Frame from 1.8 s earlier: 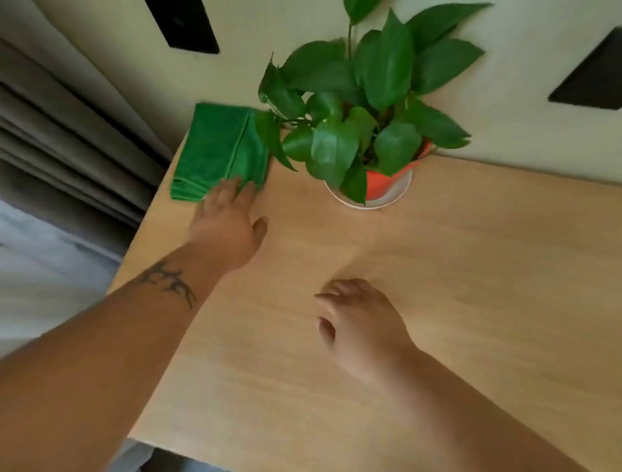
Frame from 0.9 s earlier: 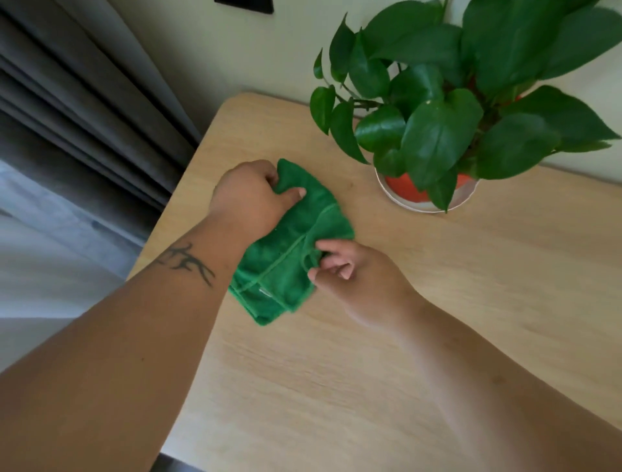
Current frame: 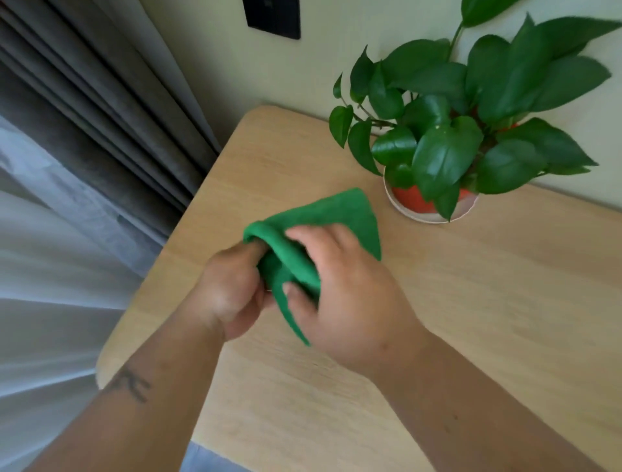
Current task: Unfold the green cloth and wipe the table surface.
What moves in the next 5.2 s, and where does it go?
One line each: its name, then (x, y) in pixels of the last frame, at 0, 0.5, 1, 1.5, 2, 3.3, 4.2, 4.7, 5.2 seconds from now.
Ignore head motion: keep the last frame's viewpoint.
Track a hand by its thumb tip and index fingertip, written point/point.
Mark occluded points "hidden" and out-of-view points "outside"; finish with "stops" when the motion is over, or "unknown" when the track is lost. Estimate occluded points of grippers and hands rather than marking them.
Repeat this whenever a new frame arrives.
green cloth: (313, 243) (314, 280) (307, 278) (283, 189) (283, 237) (180, 409) outside outside (572, 381)
left hand: (270, 242)/(294, 242) (301, 266)/(289, 288) (280, 260)/(259, 216) (304, 188)/(291, 156) (329, 242)/(325, 195) (247, 398)/(241, 320) outside/(510, 418) (540, 469)/(512, 382) (621, 374)/(578, 299)
right hand: (285, 289)/(290, 236) (334, 275)/(353, 268) (330, 271)/(356, 228) (336, 278)/(351, 245) (340, 277)/(352, 242) (341, 388)/(353, 334) outside outside outside

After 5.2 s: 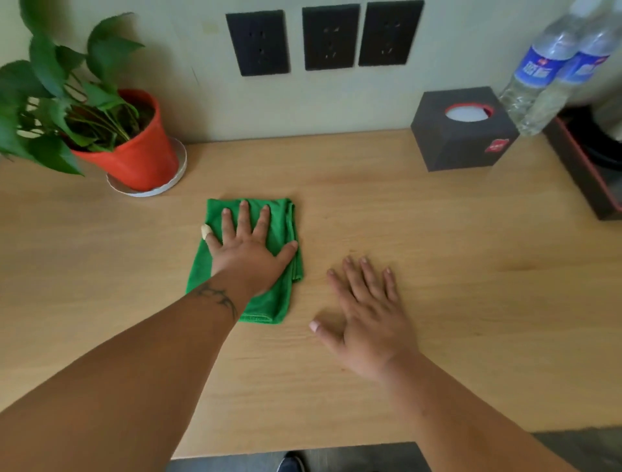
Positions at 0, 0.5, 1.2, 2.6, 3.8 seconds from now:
green cloth: (247, 259) (249, 224) (275, 303) (433, 256) (582, 294)
left hand: (295, 240)/(263, 204) (296, 218)/(272, 178) (329, 310)/(321, 256) (494, 247)/(449, 201) outside/(573, 231)
right hand: (314, 319)/(333, 267) (316, 318)/(335, 266) (348, 327)/(359, 274) (532, 299)/(520, 254) outside

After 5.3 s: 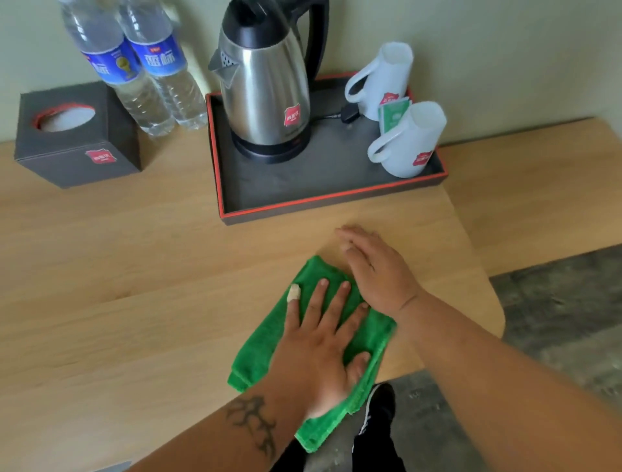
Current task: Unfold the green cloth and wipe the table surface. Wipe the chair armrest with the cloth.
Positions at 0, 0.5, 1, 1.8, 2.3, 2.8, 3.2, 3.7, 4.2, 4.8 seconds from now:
green cloth: (313, 348) (431, 269) (446, 291) (187, 407) (13, 461) outside outside hidden hidden hidden
left hand: (369, 350)/(364, 301) (411, 218)/(406, 184) (323, 233)/(331, 226) (89, 372)/(106, 369) outside outside outside unknown
right hand: (346, 246)/(334, 233) (437, 211)/(429, 201) (410, 303)/(417, 240) outside/(130, 396) outside outside outside unknown

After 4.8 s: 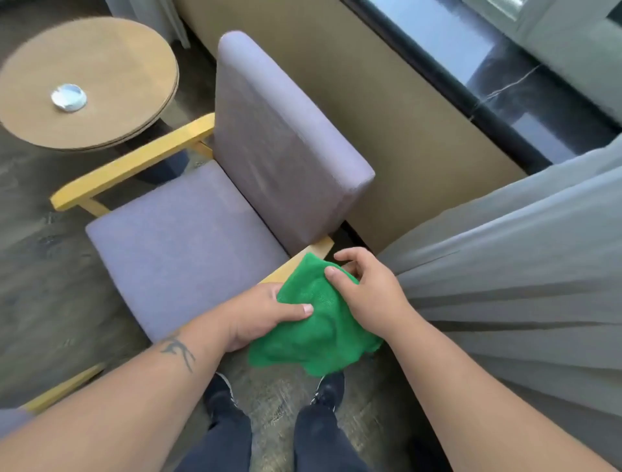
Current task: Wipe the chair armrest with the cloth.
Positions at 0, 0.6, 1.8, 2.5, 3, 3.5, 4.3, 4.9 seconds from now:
green cloth: (313, 319) (299, 258) (228, 316) (189, 348) (232, 308) (205, 291) (195, 142) (142, 159)
left hand: (312, 311)/(317, 304) (303, 261)/(310, 258) (189, 320)/(186, 331) (145, 303)/(156, 319) (143, 283)/(140, 299) (161, 225)/(145, 208) (169, 244)/(153, 228) (174, 253)/(154, 228)
right hand: (327, 269)/(334, 258) (310, 280)/(312, 241) (207, 319)/(223, 299) (164, 351)/(178, 341) (217, 296)/(234, 295) (212, 272)/(226, 281) (171, 129)/(185, 115) (118, 162)/(125, 147)

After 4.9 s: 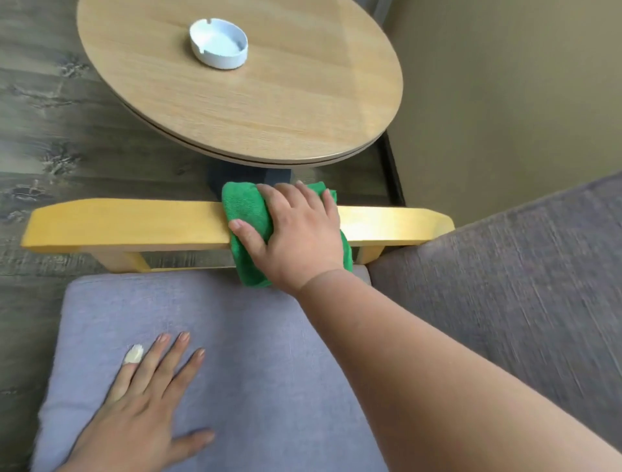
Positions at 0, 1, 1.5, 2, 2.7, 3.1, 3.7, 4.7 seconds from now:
green cloth: (282, 232) (125, 229) (200, 225) (114, 222) (131, 230) (305, 229) (359, 246) (187, 344)
left hand: (207, 445)/(202, 352) outside/(201, 369) (203, 450)/(196, 354) (202, 457)/(201, 358) (200, 453)/(195, 372) (206, 461)/(202, 363) (204, 459)/(198, 363) (180, 414)/(193, 351)
right hand: (236, 219)/(263, 188) (29, 243)/(67, 185) (134, 241)/(164, 178) (20, 255)/(44, 186) (38, 255)/(70, 194) (267, 252)/(283, 205) (335, 277)/(368, 230) (193, 391)/(188, 311)

